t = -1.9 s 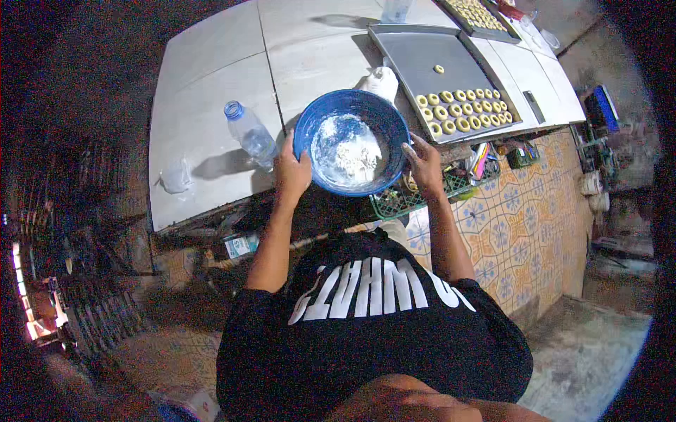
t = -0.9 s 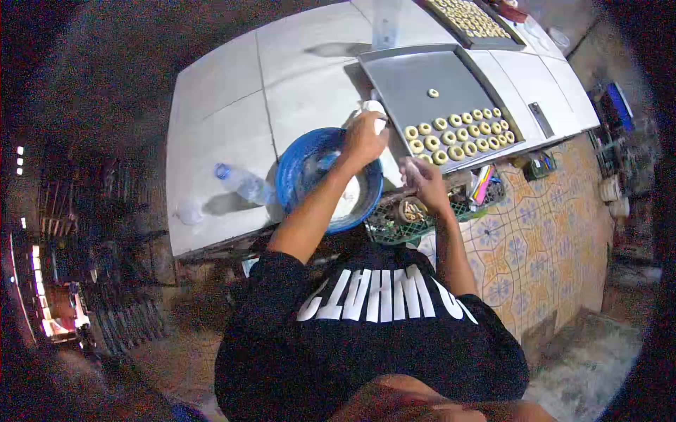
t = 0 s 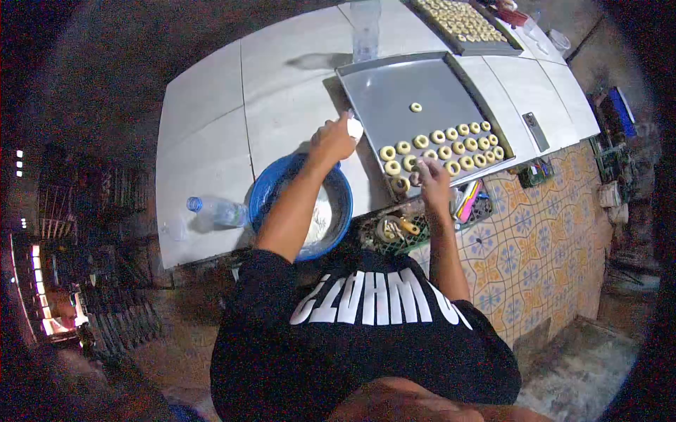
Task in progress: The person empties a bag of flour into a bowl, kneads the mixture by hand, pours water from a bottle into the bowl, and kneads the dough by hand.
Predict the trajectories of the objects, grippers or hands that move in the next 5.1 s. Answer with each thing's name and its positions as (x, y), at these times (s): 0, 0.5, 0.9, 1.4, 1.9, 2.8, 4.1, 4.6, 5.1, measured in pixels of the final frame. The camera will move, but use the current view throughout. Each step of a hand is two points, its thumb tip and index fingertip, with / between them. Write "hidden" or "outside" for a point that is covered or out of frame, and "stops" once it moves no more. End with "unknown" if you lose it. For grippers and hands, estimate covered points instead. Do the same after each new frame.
clear plastic bag of flour: (352, 129) (352, 178) (319, 204) (325, 223) (332, 235) (309, 238) (337, 257) (335, 246) (322, 217)
left hand: (352, 138)/(345, 116) (346, 194)/(347, 167) (296, 211)/(298, 199) (292, 228)/(289, 221) (302, 238)/(294, 225) (278, 245)/(278, 235) (320, 256)/(318, 237) (310, 240)/(304, 230) (301, 215)/(302, 211)
right hand: (418, 163)/(413, 164) (340, 199)/(352, 161) (308, 225)/(314, 194) (322, 242)/(332, 215) (328, 260)/(343, 226) (305, 272)/(317, 232) (328, 284)/(325, 238) (316, 275)/(314, 235) (303, 230)/(312, 206)

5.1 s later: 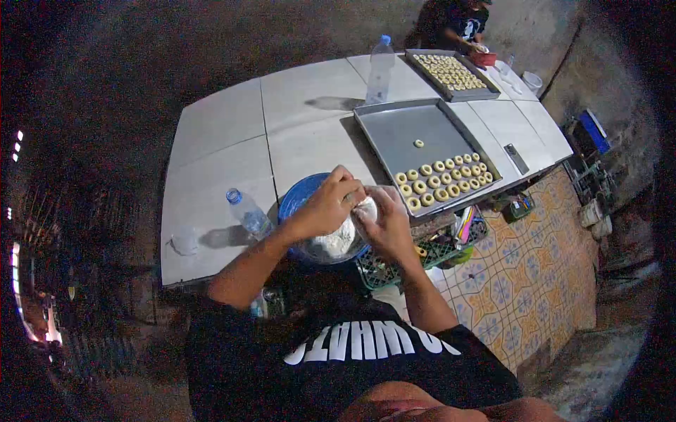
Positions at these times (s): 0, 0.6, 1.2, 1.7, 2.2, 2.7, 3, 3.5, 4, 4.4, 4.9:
clear plastic bag of flour: (367, 211) (364, 194) (335, 203) (300, 197) (303, 198) (320, 204) (318, 198) (315, 189) (312, 186) stops
left hand: (361, 196)/(358, 196) (360, 190)/(353, 163) (342, 205)/(326, 179) (307, 192)/(301, 186) (318, 201)/(305, 187) (319, 204)/(313, 187) (319, 197)/(315, 184) (324, 192)/(316, 180) (320, 184)/(314, 176) (321, 175)/(316, 176) (312, 158)/(309, 165)
right hand: (360, 211)/(369, 190) (378, 173)/(368, 166) (339, 189)/(340, 181) (318, 204)/(316, 194) (321, 215)/(315, 207) (330, 183)/(332, 181) (324, 193)/(325, 192) (326, 193)/(325, 199) (317, 195)/(313, 196) (316, 192)/(317, 193) (313, 187)/(316, 193)

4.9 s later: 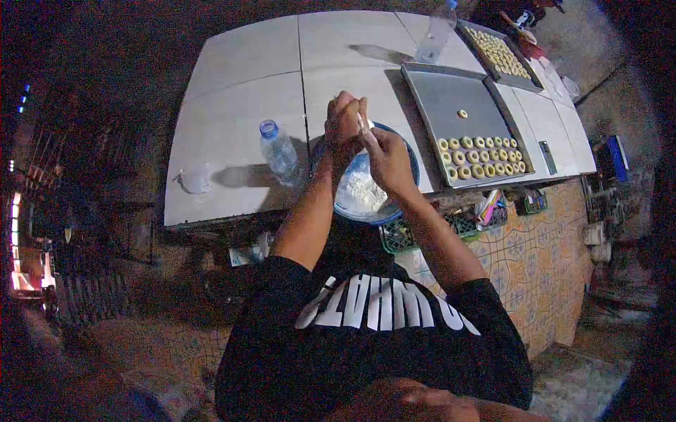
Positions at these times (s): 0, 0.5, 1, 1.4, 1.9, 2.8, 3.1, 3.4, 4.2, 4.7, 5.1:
clear plastic bag of flour: (362, 127) (361, 138) (376, 155) (387, 161) (397, 161) (402, 150) (401, 147) (390, 156) (383, 147) (382, 144) (399, 147)
left hand: (365, 102)/(360, 110) (360, 105)/(357, 112) (385, 123)/(380, 128) (390, 130)/(387, 124) (386, 128)/(381, 132) (370, 143)/(369, 147) (360, 144)/(358, 139) (369, 149)/(365, 148) (366, 153)/(364, 155) (366, 137)/(361, 137) (392, 135)/(386, 134)
right hand: (367, 133)/(366, 141) (383, 147)/(380, 155) (393, 141)/(375, 143) (400, 148)/(383, 149) (402, 159)/(400, 145) (403, 154)/(404, 146) (400, 153)/(403, 144) (390, 162)/(392, 151) (373, 158)/(389, 142) (371, 154)/(392, 132) (382, 154)/(389, 136)

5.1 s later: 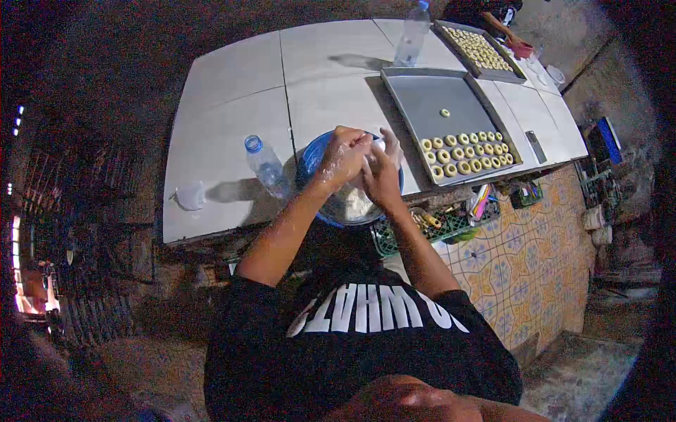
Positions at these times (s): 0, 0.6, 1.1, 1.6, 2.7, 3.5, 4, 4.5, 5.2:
clear plastic bag of flour: (377, 150) (365, 160) (396, 168) (396, 168) (407, 180) (412, 206) (422, 191) (388, 169) (384, 162)
left hand: (368, 139)/(364, 139) (359, 153)/(346, 164) (367, 113)/(355, 127) (368, 139)/(368, 143) (374, 219)/(372, 213) (416, 237)/(393, 193) (406, 208)/(404, 174) (380, 174)/(373, 155) (367, 169)/(364, 157)
right hand: (361, 158)/(367, 140) (360, 171)/(351, 163) (400, 141)/(392, 145) (407, 141)/(395, 145) (429, 148)/(409, 152) (434, 197)/(427, 168) (437, 198)/(422, 188) (407, 173)/(414, 160) (388, 163)/(407, 148)

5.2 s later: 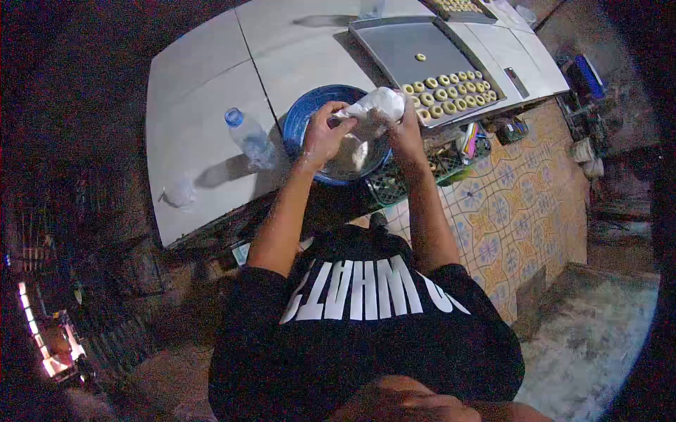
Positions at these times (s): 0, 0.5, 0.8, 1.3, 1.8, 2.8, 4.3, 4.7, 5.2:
clear plastic bag of flour: (373, 111) (363, 107) (361, 105) (367, 103) (369, 99) (371, 102) (341, 100) stops
left hand: (358, 120)/(351, 109) (356, 126)/(340, 110) (353, 126)/(336, 108) (357, 122)/(345, 102) (352, 119)/(345, 98) (357, 125)/(351, 116) (351, 123)/(319, 114) (357, 116)/(333, 106) (352, 118)/(328, 104)
right hand: (377, 111)/(393, 94) (367, 118)/(382, 91) (367, 119)/(377, 87) (378, 117)/(387, 88) (386, 109)/(390, 86) (391, 109)/(388, 87) (359, 115)/(351, 77) (364, 115)/(354, 72) (362, 118)/(349, 76)

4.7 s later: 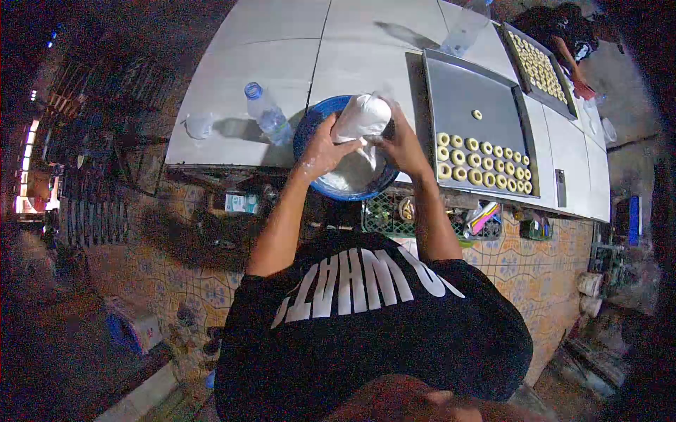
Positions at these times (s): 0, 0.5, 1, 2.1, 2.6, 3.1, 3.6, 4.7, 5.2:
clear plastic bag of flour: (362, 119) (363, 118) (363, 114) (372, 102) (378, 100) (372, 97) (359, 88) (387, 58) (377, 72)
left hand: (362, 141)/(347, 120) (361, 141)/(348, 117) (362, 141)/(351, 112) (370, 121)/(358, 95) (361, 124)/(352, 96) (361, 125)/(345, 92) (343, 115)/(334, 84) (368, 90)/(361, 46) (365, 93)/(358, 59)
right hand: (371, 143)/(382, 98) (369, 145)/(378, 99) (375, 128)/(378, 98) (393, 113)/(400, 93) (398, 111)/(407, 95) (389, 109)/(401, 87) (380, 92)/(388, 79) (402, 75)/(417, 54) (395, 82)/(407, 68)

